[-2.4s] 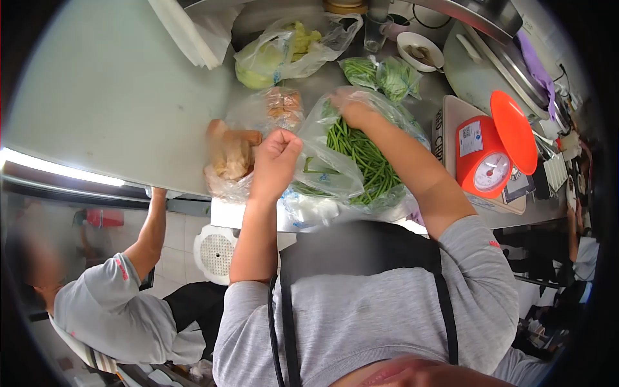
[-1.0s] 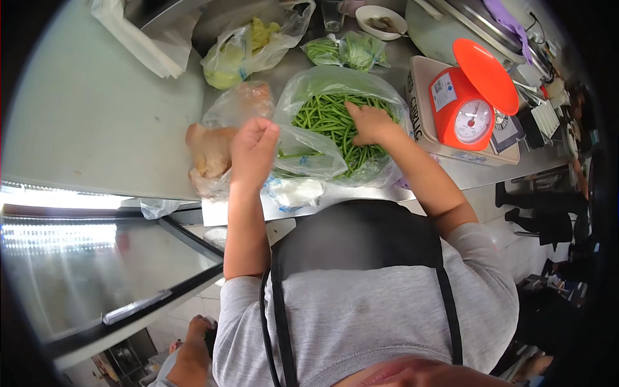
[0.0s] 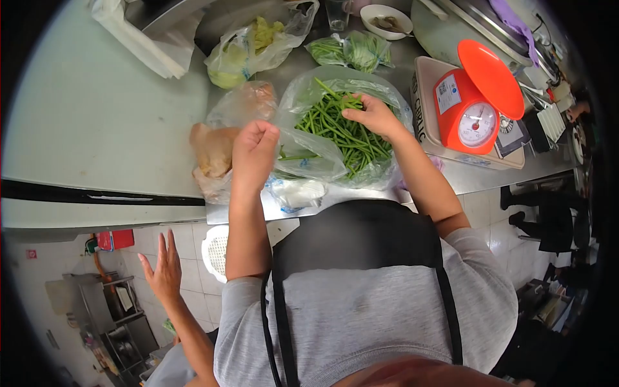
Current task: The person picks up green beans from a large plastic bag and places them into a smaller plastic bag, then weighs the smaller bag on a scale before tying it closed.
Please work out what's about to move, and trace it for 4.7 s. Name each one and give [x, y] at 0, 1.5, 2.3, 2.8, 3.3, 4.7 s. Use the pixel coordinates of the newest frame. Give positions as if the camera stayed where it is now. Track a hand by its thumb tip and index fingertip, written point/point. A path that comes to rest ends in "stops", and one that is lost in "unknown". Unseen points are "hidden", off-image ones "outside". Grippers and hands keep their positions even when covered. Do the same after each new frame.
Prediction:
small clear plastic bag: [309, 157] [308, 157] [307, 153] [300, 159] [316, 170] [302, 141]
handful of green beans: [346, 104] [334, 120] [363, 100] [317, 114] hidden hidden
left hand: [275, 126]/[277, 132] [273, 130]/[274, 133] [274, 115]/[275, 120] [289, 106]/[289, 112] [316, 113]/[316, 117] [271, 112]/[271, 115]
right hand: [344, 113]/[345, 101] [345, 134]/[344, 110] [351, 112]/[348, 101] [298, 126]/[303, 116] [296, 145]/[286, 140] [355, 108]/[355, 89]

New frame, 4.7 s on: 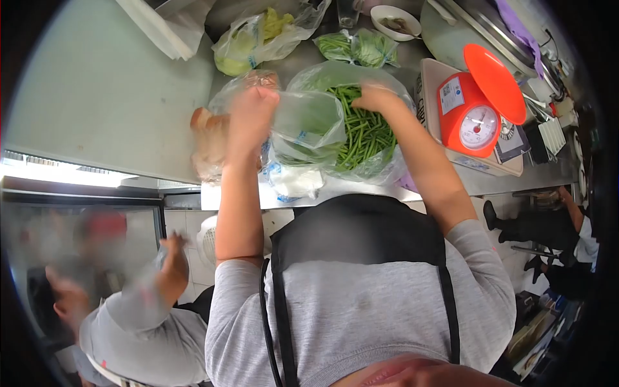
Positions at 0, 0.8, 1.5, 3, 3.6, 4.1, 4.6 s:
small clear plastic bag: [306, 128] [315, 137] [316, 140] [309, 145] [308, 134] [307, 134] [312, 141]
handful of green beans: hidden [344, 108] [357, 109] [316, 113] hidden hidden hidden
left hand: [276, 96]/[276, 100] [288, 107]/[285, 111] [288, 107]/[287, 110] [305, 90]/[304, 95] [264, 100]/[264, 103] [268, 113]/[264, 113] [278, 121]/[274, 123]
right hand: [359, 102]/[360, 84] [360, 130]/[351, 103] [352, 115]/[351, 99] [310, 123]/[308, 111] [311, 123]/[303, 103] [367, 121]/[361, 97] [359, 107]/[358, 100]

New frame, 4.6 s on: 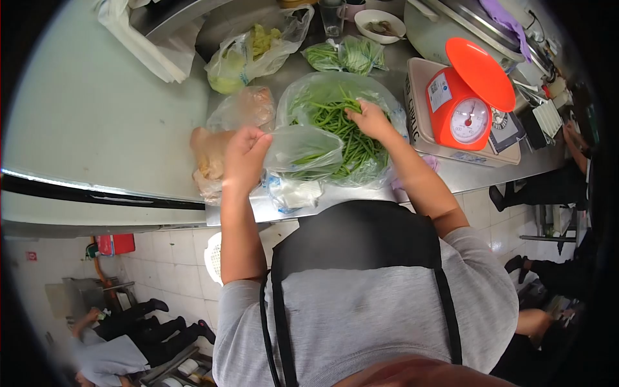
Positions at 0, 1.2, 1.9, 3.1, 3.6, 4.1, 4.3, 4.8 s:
small clear plastic bag: [304, 152] [305, 152] [319, 143] [342, 120] [490, 60] [489, 73] [491, 75] [493, 77]
handful of green beans: [343, 109] [345, 105] [352, 67] hidden hidden hidden hidden hidden
left hand: [269, 135]/[266, 138] [268, 134]/[266, 135] [294, 106]/[294, 112] [310, 96]/[305, 84] [338, 147]/[335, 132] [343, 145]/[338, 127] [347, 148]/[342, 131] [348, 152]/[344, 136]
right hand: [349, 115]/[348, 107] [346, 120]/[341, 109] [328, 85]/[326, 73] [353, 114]/[354, 110] [521, 65]/[514, 67] [515, 79]/[511, 84] [515, 82]/[512, 95] [523, 94]/[523, 108]

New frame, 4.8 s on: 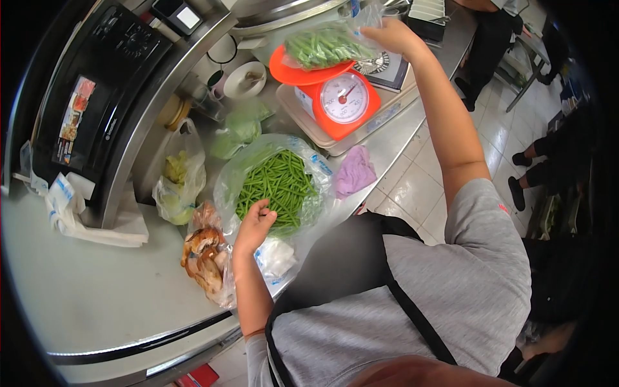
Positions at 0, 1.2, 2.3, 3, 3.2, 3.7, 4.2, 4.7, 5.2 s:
small clear plastic bag: [324, 45] [232, 211] [212, 224] [268, 237] [279, 238] [284, 214] [290, 199] [296, 200] [276, 212]
left hand: [274, 213]/[267, 201] [230, 230]/[221, 217] [209, 253]/[210, 234] [264, 218]/[227, 211] [274, 205]/[254, 197] [275, 194]/[264, 185] [286, 184]/[276, 179] [285, 187]/[279, 185] [241, 178]/[244, 176]
right hand: [357, 26]/[372, 35] [256, 184]/[247, 183] [229, 171]/[221, 163] [229, 236]/[230, 234] [245, 244]/[235, 234] [253, 201]/[247, 200] [266, 164]/[261, 170] [289, 166]/[287, 163] [241, 158]/[242, 161]

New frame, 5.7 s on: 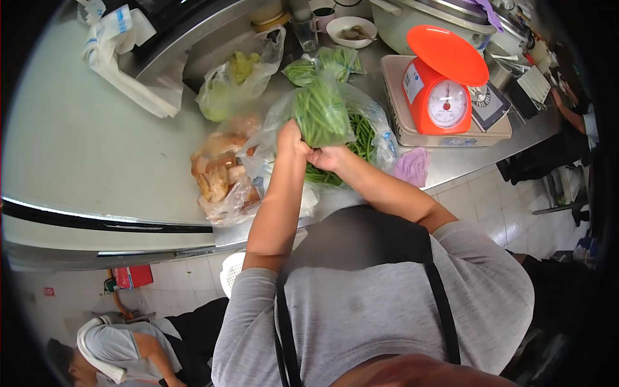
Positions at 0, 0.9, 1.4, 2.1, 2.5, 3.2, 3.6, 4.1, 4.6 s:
small clear plastic bag: [321, 112] [335, 162] [332, 166] [325, 172] [322, 172] [275, 65] [293, 75] [281, 85] [281, 85]
left hand: [305, 112]/[311, 115] [326, 139]/[319, 142] [338, 145]/[334, 143] [321, 144]/[313, 141] [319, 148]/[309, 142] [261, 50]/[260, 58] [297, 75]/[295, 74] [241, 160]/[243, 157] [279, 221]/[278, 213]
right hand: [308, 124]/[304, 128] [326, 132]/[323, 139] [337, 142]/[336, 138] [327, 143]/[322, 138] [325, 147]/[322, 144] [404, 133]/[402, 122] [411, 176]/[410, 167] [331, 204]/[328, 200] [298, 200]/[292, 200]

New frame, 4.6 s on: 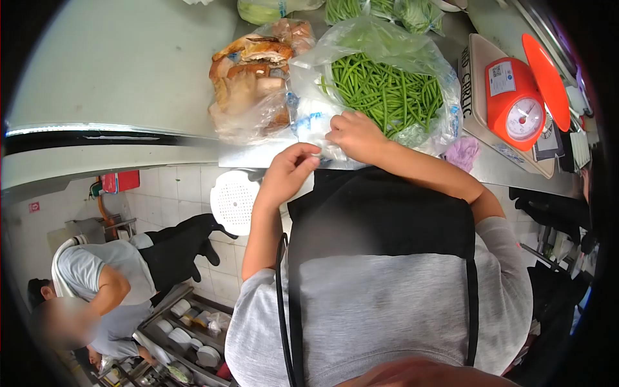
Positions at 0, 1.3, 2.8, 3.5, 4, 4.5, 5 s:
large plastic bag of green beans: [382, 87] [382, 87] [382, 87] [382, 69] [400, 83] stops
small clear plastic bag: [319, 131] [281, 131] [334, 110] [335, 93] [319, 98] [352, 96] [365, 127]
left hand: [316, 161]/[316, 151] [226, 105]/[238, 104] [301, 104]/[296, 115] [359, 50]/[356, 50] [333, 40]/[313, 34] [343, 85]/[337, 62] [369, 80]/[355, 87]
right hand: [340, 140]/[332, 137] [330, 153]/[332, 88] [369, 99]/[392, 96] [431, 47]/[425, 37] [440, 53]/[454, 36] [374, 77]/[371, 73] [408, 69]/[420, 58]

